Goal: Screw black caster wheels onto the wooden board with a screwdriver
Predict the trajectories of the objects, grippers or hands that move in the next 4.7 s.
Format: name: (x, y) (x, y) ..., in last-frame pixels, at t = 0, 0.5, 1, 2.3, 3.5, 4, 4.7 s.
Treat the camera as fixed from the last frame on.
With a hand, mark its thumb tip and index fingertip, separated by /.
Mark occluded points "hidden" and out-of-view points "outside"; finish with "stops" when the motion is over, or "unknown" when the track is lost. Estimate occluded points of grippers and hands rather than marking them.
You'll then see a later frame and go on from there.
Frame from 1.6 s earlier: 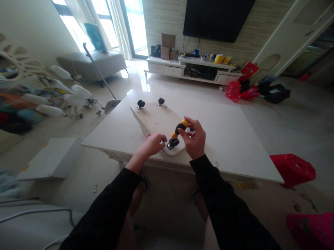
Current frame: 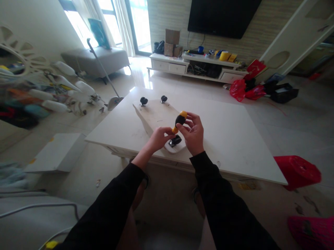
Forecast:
yellow and black screwdriver: (178, 125) (179, 127) (179, 127) (185, 121) stops
left hand: (175, 136)/(175, 136) (176, 136)/(176, 136) (175, 137)/(175, 137) (168, 143)/(171, 144) (168, 142)/(169, 144) (168, 142)/(169, 144) (167, 139)/(167, 141)
right hand: (176, 125)/(185, 114) (176, 124)/(185, 116) (176, 124)/(185, 115) (187, 121)/(196, 112) stops

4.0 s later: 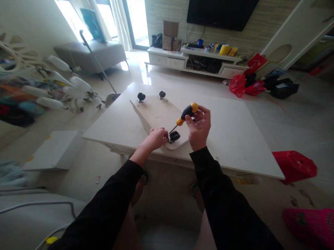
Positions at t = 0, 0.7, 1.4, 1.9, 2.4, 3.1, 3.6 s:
yellow and black screwdriver: (183, 118) (184, 117) (196, 116) (195, 116) (193, 116) (191, 120) (184, 121)
small metal screw: hidden hidden (163, 126) (164, 127) (165, 128) (168, 136) hidden
left hand: (167, 139)/(167, 140) (166, 136)/(166, 137) (162, 125)/(161, 125) (165, 129)/(165, 124) (165, 129)/(166, 123) (163, 131)/(166, 120) (162, 129)/(165, 121)
right hand: (185, 116)/(195, 108) (186, 116)/(197, 107) (205, 111)/(214, 110) (205, 110)/(213, 110) (200, 111)/(211, 110) (194, 113)/(205, 106) (182, 117)/(191, 106)

